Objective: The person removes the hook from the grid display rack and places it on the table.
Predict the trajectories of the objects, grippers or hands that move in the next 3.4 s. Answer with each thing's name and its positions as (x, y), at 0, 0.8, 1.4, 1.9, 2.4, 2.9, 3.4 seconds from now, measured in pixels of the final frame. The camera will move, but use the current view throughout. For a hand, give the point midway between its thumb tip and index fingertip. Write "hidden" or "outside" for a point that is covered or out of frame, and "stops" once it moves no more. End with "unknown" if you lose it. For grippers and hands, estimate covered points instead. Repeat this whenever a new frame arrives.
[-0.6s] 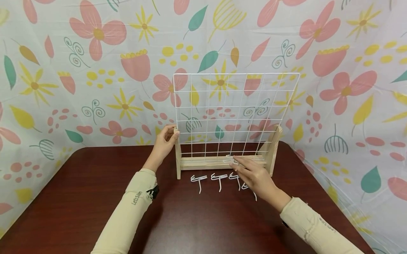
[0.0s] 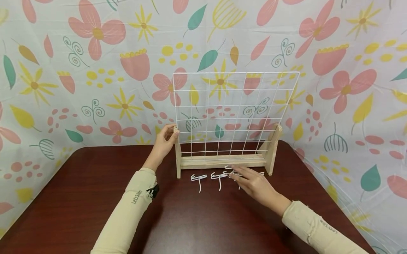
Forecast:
white wire display hook: (231, 171) (229, 182) (228, 185) stops
right hand: (239, 178) (239, 188) (238, 190) (237, 193) (235, 197) stops

